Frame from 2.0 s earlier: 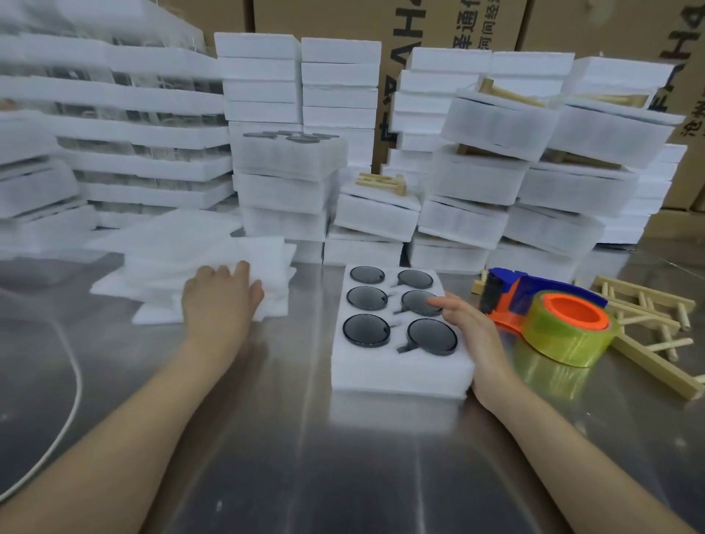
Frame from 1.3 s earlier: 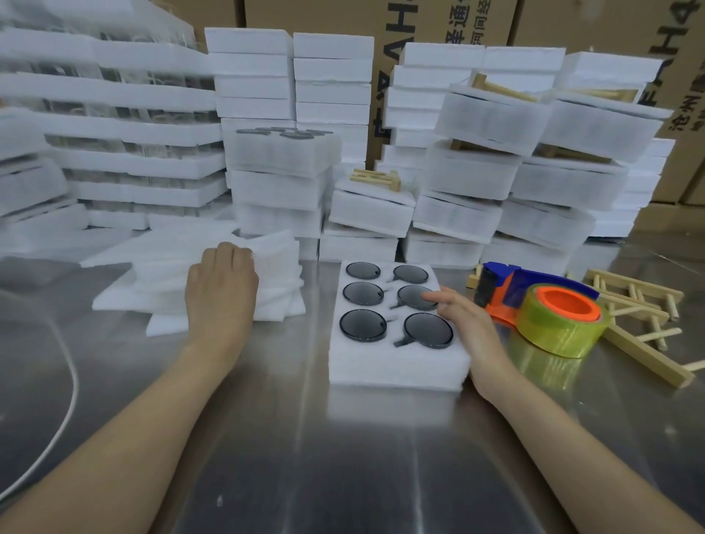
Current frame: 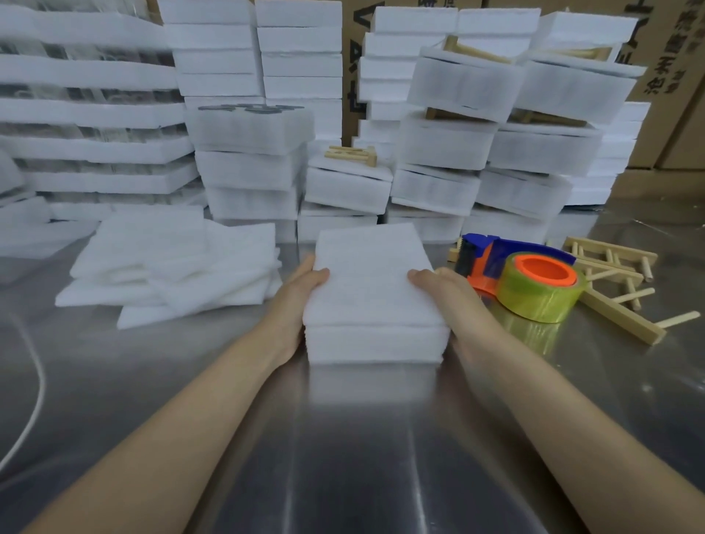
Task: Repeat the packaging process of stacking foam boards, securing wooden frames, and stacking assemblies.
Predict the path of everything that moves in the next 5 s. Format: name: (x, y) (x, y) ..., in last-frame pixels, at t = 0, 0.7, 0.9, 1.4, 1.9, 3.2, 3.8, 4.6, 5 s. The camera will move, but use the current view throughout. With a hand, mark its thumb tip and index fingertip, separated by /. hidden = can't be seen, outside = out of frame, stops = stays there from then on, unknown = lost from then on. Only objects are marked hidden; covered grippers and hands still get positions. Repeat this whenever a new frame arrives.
wooden rack with three pegs: (624, 313) (624, 313) (624, 313) (637, 297) (656, 212) (363, 266) (367, 268) (362, 274) (364, 277)
left hand: (331, 274)/(331, 248) (330, 264)/(342, 254) (349, 279)/(341, 255) (344, 291)/(337, 244) (351, 295)/(346, 247) (347, 279)/(347, 249) (346, 276)/(337, 253) (342, 273)/(335, 248) (336, 261)/(333, 252)
right hand: (407, 270)/(421, 286) (379, 326)/(366, 275) (372, 338)/(358, 275) (618, 297)/(632, 285) (625, 222)/(639, 195) (372, 295)/(370, 280) (365, 322)/(369, 277) (379, 314)/(384, 302) (379, 311)/(383, 306)

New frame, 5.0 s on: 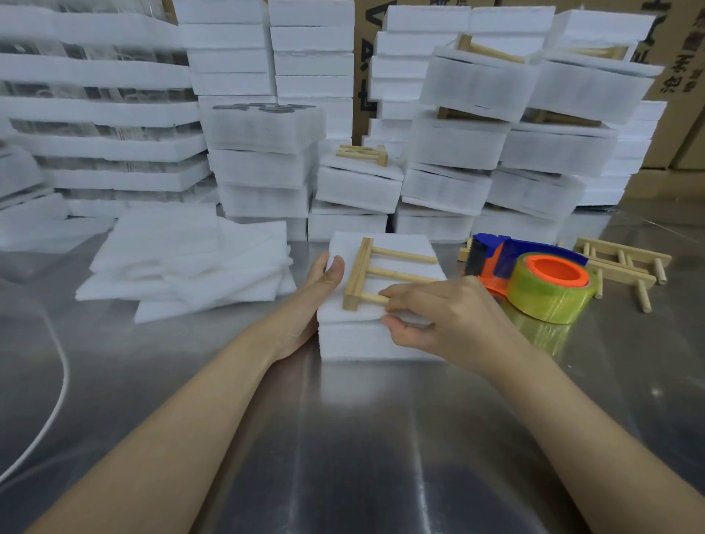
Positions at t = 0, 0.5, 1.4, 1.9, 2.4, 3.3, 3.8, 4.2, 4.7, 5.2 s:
blue and orange tape dispenser: (532, 276) (532, 276) (532, 276) (526, 276) (527, 253) (470, 228) (486, 225) (502, 239) (488, 231) (473, 234)
left hand: (350, 259)/(345, 250) (357, 275)/(358, 246) (344, 256)/(342, 248) (335, 250)/(356, 254) (320, 244)/(350, 252) (366, 204)/(406, 244) (385, 213)/(411, 256) (268, 216)/(287, 241) (273, 219)/(278, 248) (277, 225)/(279, 229)
right hand: (391, 309)/(395, 304) (378, 326)/(379, 276) (392, 284)/(381, 278) (575, 262)/(594, 257) (570, 265)/(572, 275) (487, 255)/(486, 207) (500, 252)/(507, 197) (524, 250)/(532, 216) (513, 227)/(542, 197) (500, 227)/(523, 209)

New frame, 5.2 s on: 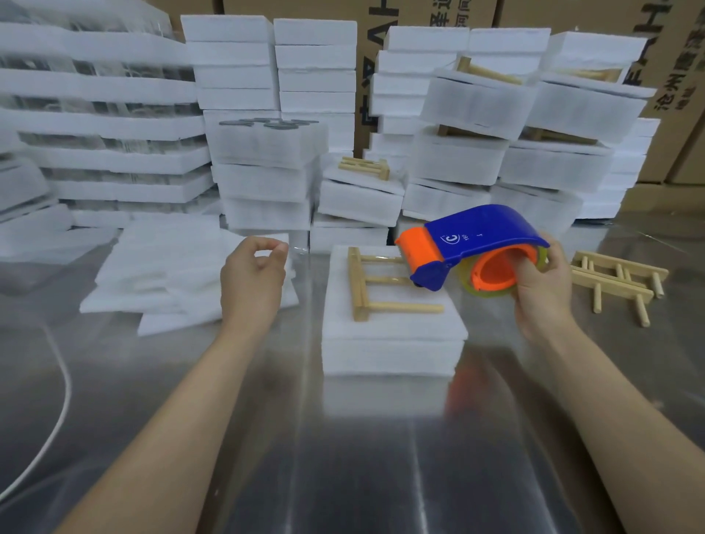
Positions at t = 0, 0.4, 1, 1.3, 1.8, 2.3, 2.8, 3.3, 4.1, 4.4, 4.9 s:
blue and orange tape dispenser: (474, 249) (470, 260) (468, 271) (469, 272) (467, 275) (468, 270) (525, 286) (534, 282) (543, 287) (542, 284) (534, 275)
left hand: (281, 240)/(283, 244) (280, 259)/(287, 261) (306, 294)/(304, 298) (312, 304)/(313, 307) (304, 275)/(310, 264) (374, 264)/(373, 257) (382, 262)/(367, 264) (433, 252)/(416, 248) (447, 274)/(439, 284) (454, 276)/(446, 284) (456, 272)/(455, 279)
right hand: (500, 243)/(522, 225) (499, 254)/(519, 237) (489, 288)/(510, 257) (486, 289)/(508, 258) (482, 288)/(508, 260) (499, 288)/(515, 246) (560, 299)/(551, 267) (556, 281)/(564, 256) (574, 291)/(582, 252) (579, 291)/(584, 242) (564, 275)/(583, 225)

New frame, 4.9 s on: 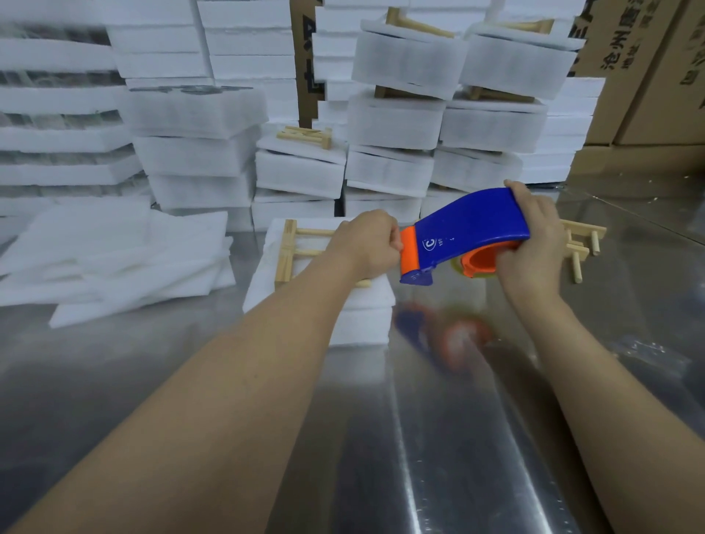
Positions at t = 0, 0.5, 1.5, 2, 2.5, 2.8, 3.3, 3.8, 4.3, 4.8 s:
white foam tray with six glass cups: (334, 312) (334, 312) (334, 312) (334, 312) (334, 312) (334, 312) (334, 312) (322, 312) (337, 288) (335, 284)
thin white foam sheet: (318, 265) (318, 265) (318, 265) (318, 265) (318, 265) (318, 265) (318, 265) (321, 265) (331, 249) (329, 248)
wooden rack with three pegs: (303, 254) (303, 254) (303, 254) (303, 254) (303, 254) (303, 254) (303, 254) (308, 255) (315, 240) (315, 240)
blue and orange tape dispenser: (465, 237) (470, 229) (503, 257) stops
left hand: (394, 240)/(392, 247) (396, 233)/(395, 242) (391, 231)/(400, 240) (395, 234)/(402, 243) (392, 229)/(405, 221) (375, 228)/(381, 217) (363, 188)/(393, 176) (244, 253)/(259, 248) (270, 227)/(286, 230) unknown
right hand: (497, 236)/(512, 183) (495, 231)/(526, 170) (548, 218)/(551, 196) (404, 237)/(398, 237) (408, 239)/(405, 237) (403, 252)/(400, 250) (383, 264)/(378, 273) (389, 274)/(386, 262) (391, 215)/(347, 241) unknown

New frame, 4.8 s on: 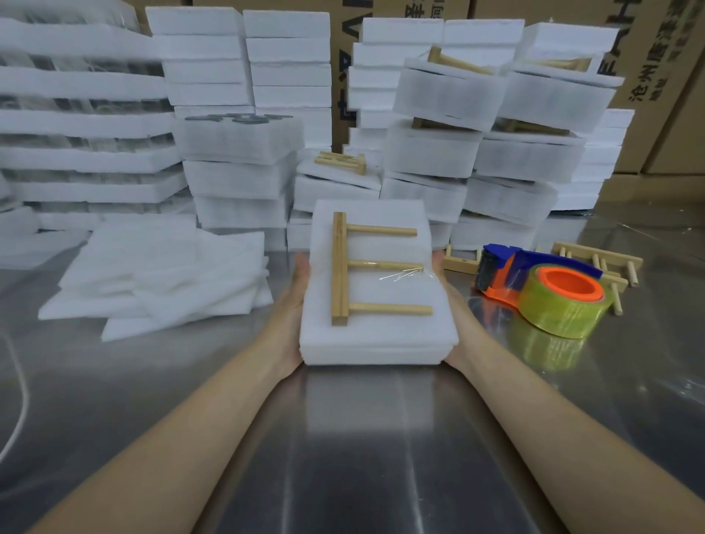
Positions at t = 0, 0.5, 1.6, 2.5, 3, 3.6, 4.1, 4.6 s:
white foam tray with six glass cups: (377, 309) (375, 305) (365, 303) (379, 298) (370, 284) (315, 98) (350, 129) (343, 139)
thin white foam sheet: (376, 275) (374, 274) (365, 263) (379, 259) (372, 252) (310, 52) (352, 100) (348, 109)
wooden rack with three pegs: (365, 268) (365, 268) (355, 253) (371, 251) (364, 241) (294, 47) (350, 91) (352, 101)

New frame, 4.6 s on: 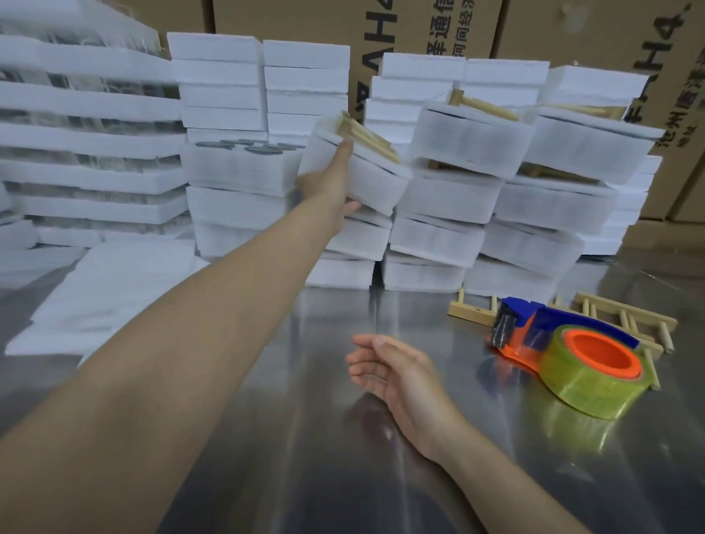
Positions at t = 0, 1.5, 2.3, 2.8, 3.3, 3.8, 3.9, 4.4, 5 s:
white foam tray with six glass cups: (355, 176) (348, 189) stops
thin white foam sheet: (361, 146) (350, 165) stops
wooden rack with three pegs: (367, 138) (354, 156) stops
white foam tray with six glass cups: (242, 166) (199, 122) (344, 372) (342, 384) (342, 384) (342, 384) (342, 384) (342, 384) (344, 396)
thin white foam sheet: (119, 279) (119, 279) (119, 279) (115, 290) (133, 294) (270, 295) (317, 334) (337, 336) (355, 338)
left hand: (353, 139)/(331, 160) (279, 211)/(274, 171) (183, 306)/(201, 279) (194, 314)/(161, 309) (199, 306)/(177, 287) (284, 321)/(303, 306) (343, 373)/(357, 368) (248, 311)/(268, 286) (288, 323)/(324, 328)
right hand: (372, 339)/(351, 341) (388, 323)/(360, 328) (395, 332)/(401, 314) (396, 335)/(401, 316) (397, 336)/(401, 317) (402, 328)/(390, 325) (409, 313)/(383, 336) (382, 342)/(403, 306) (403, 341)/(398, 301)

